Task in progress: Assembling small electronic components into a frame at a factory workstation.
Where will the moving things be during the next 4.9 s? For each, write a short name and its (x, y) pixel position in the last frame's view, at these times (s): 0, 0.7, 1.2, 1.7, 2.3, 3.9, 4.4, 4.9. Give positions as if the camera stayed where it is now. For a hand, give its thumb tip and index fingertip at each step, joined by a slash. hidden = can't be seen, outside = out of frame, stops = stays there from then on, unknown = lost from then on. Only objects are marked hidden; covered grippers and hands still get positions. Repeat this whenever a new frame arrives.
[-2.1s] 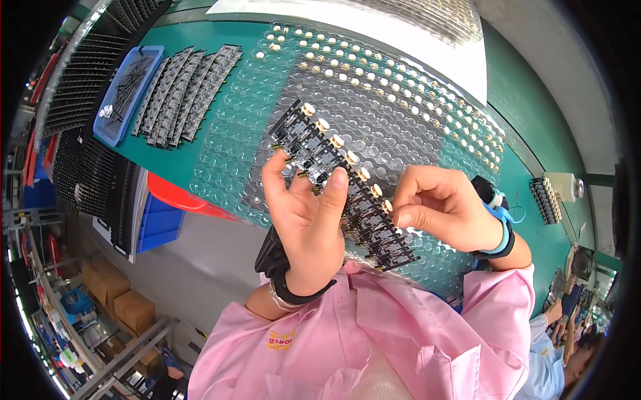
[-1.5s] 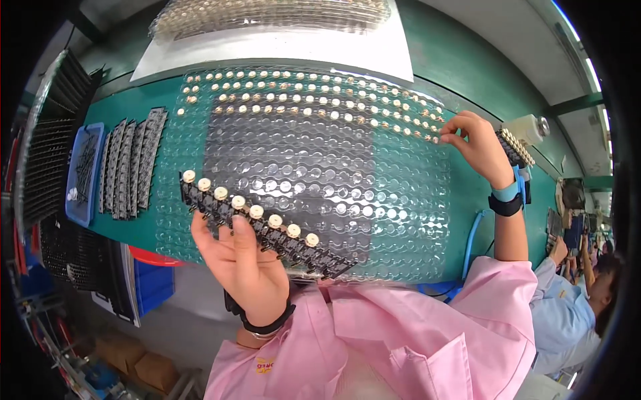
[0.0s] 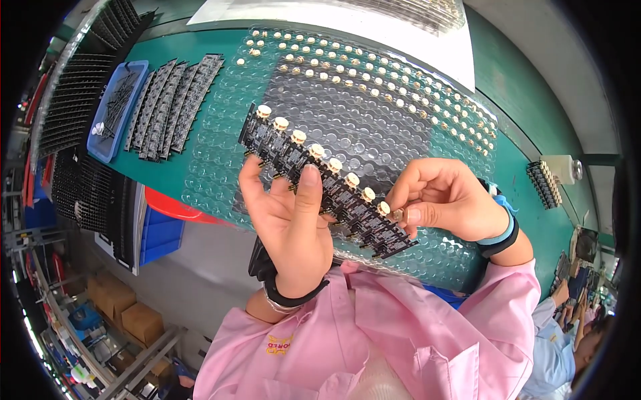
black circuit board strip: (329, 190) (330, 188) (334, 184) (310, 195) (310, 190) (331, 186) (331, 188) (343, 186)
small round white and gold component: (398, 214) (399, 217) (397, 215) (379, 221) (384, 218) (401, 218) (401, 215) (424, 199)
small round white and gold component: hidden hidden hidden (486, 152) (481, 150) (416, 227) (411, 227) (438, 205)
left hand: (309, 170)/(267, 145) (314, 171)/(268, 147) (321, 172)/(268, 149) (290, 172)/(246, 149) (290, 174)/(246, 153) (309, 173)/(263, 146) (311, 173)/(261, 149) (329, 189)/(268, 154)
right hand: (409, 217)/(396, 208) (411, 227)/(415, 211) (412, 223)/(420, 210) (494, 151)/(497, 147) (489, 150)/(497, 156) (424, 232)/(411, 220) (422, 236)/(413, 218) (421, 232)/(425, 213)

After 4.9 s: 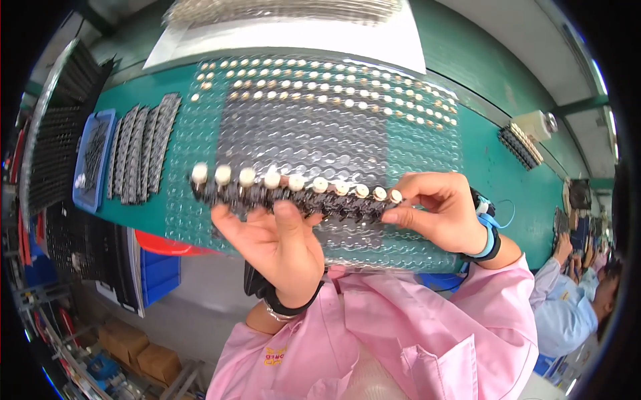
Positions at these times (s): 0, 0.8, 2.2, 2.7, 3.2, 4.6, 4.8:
black circuit board strip: (298, 199) (508, 157) (512, 146) stops
black circuit board strip: hidden hidden (113, 154) (120, 153) (122, 137) (362, 197) (340, 219)
small round white and gold component: hidden hidden (509, 123) (525, 160) hidden (400, 179) (401, 178)
left hand: (281, 206)/(224, 185) (239, 217)/(216, 193) (137, 158)/(115, 159) (126, 164)/(117, 165) (125, 159)/(115, 158) (359, 245)/(349, 194) (310, 219)/(332, 193)
right hand: (389, 225)/(389, 206) (529, 177)/(529, 178) (521, 125)/(518, 121) (531, 163)/(529, 159) (577, 263)/(585, 238) (410, 173)/(399, 173) (407, 174)/(394, 173)

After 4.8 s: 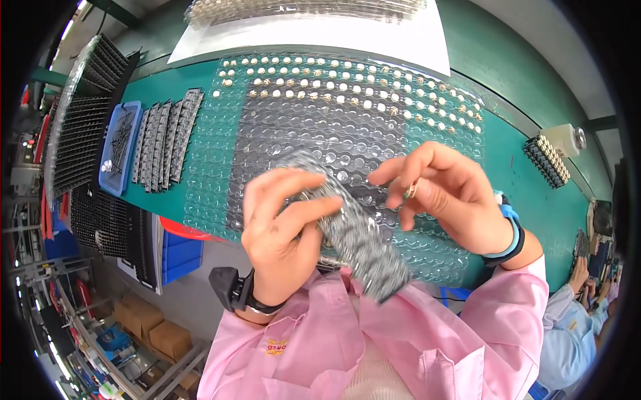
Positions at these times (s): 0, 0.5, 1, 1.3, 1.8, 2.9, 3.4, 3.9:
black circuit board strip: (346, 225) (384, 202) (305, 201) (305, 195) (294, 193) (295, 160) stops
small round white and gold component: (410, 191) (409, 235) (396, 204) (392, 182) (390, 182) (382, 212) stops
left hand: (318, 220)/(340, 198) (366, 236)/(343, 179) (331, 227)/(314, 181) (325, 221)/(309, 166) (333, 228)/(294, 161) (336, 202)/(257, 141) stops
right hand: (416, 187)/(403, 184) (409, 242)/(399, 234) (406, 195)/(396, 196) (400, 167)/(390, 171) (398, 174)/(385, 174) (391, 214)/(381, 206) (391, 218)/(383, 207) (392, 217)/(386, 204)

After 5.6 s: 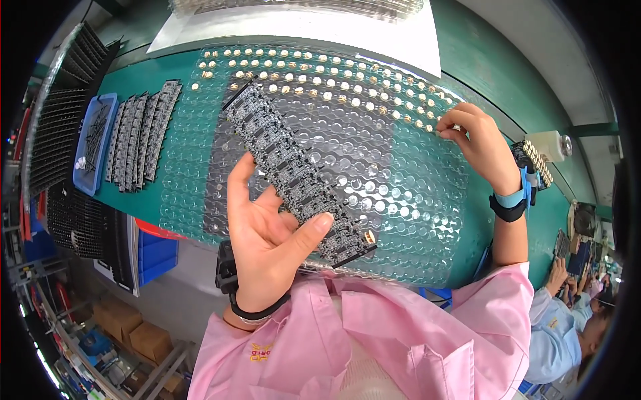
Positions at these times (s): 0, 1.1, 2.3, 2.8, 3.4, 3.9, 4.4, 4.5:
black circuit board strip: (293, 172) (307, 176) (313, 179) (302, 176) (300, 172) stops
small round white and gold component: (370, 238) (379, 245) (387, 250) (380, 245) (381, 237) (383, 235) stops
small round white and gold component: (438, 132) (390, 178) (374, 209) (373, 219) stops
left hand: (324, 215)/(254, 145) (340, 225)/(271, 150) (345, 229)/(275, 152) (335, 224)/(261, 150) (340, 221)/(261, 148) (341, 220)/(262, 149) unknown
right hand: (453, 130)/(451, 125) (403, 179)/(403, 172) (380, 211)/(374, 202) (384, 219)/(379, 210) (379, 212)/(381, 216) (377, 204)/(375, 211) (377, 202)/(386, 208) (378, 200)/(386, 206)

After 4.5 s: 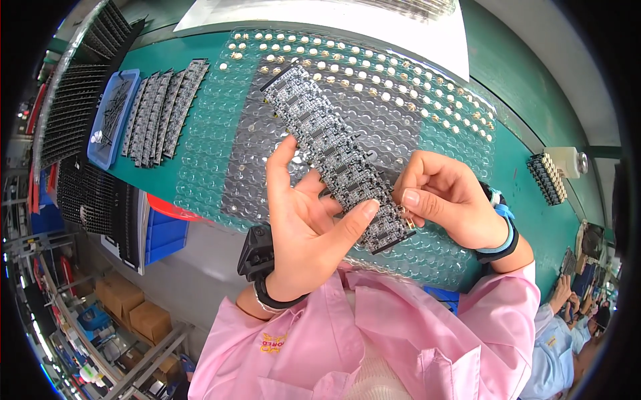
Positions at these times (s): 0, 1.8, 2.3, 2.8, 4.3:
right hand: (405, 193)/(412, 200) (415, 207)/(414, 203) stops

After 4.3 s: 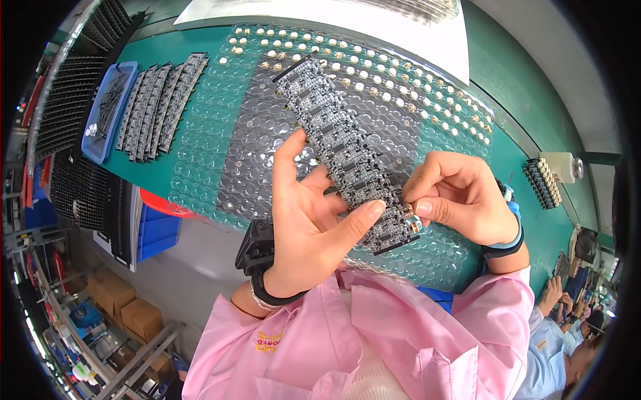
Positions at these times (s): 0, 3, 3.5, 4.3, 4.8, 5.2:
black circuit board strip: (345, 153) (351, 150) (361, 160) (340, 164) (345, 221) (358, 223)
small round white and gold component: (415, 227) (423, 228) (427, 244) (237, 107) (321, 130) (355, 135)
small round white and gold component: (409, 210) (417, 210) (421, 224) (274, 112) (334, 150) (364, 159)
left hand: (374, 208)/(309, 125) (385, 208)/(314, 125) (385, 215)/(319, 127) (327, 220)/(339, 173) (327, 222)/(334, 190) (343, 230)/(346, 187)
right hand: (417, 209)/(417, 203) (419, 197)/(417, 180) (427, 186)/(423, 158) (431, 205)/(435, 191) (501, 133)/(500, 121) (463, 132)/(458, 126)

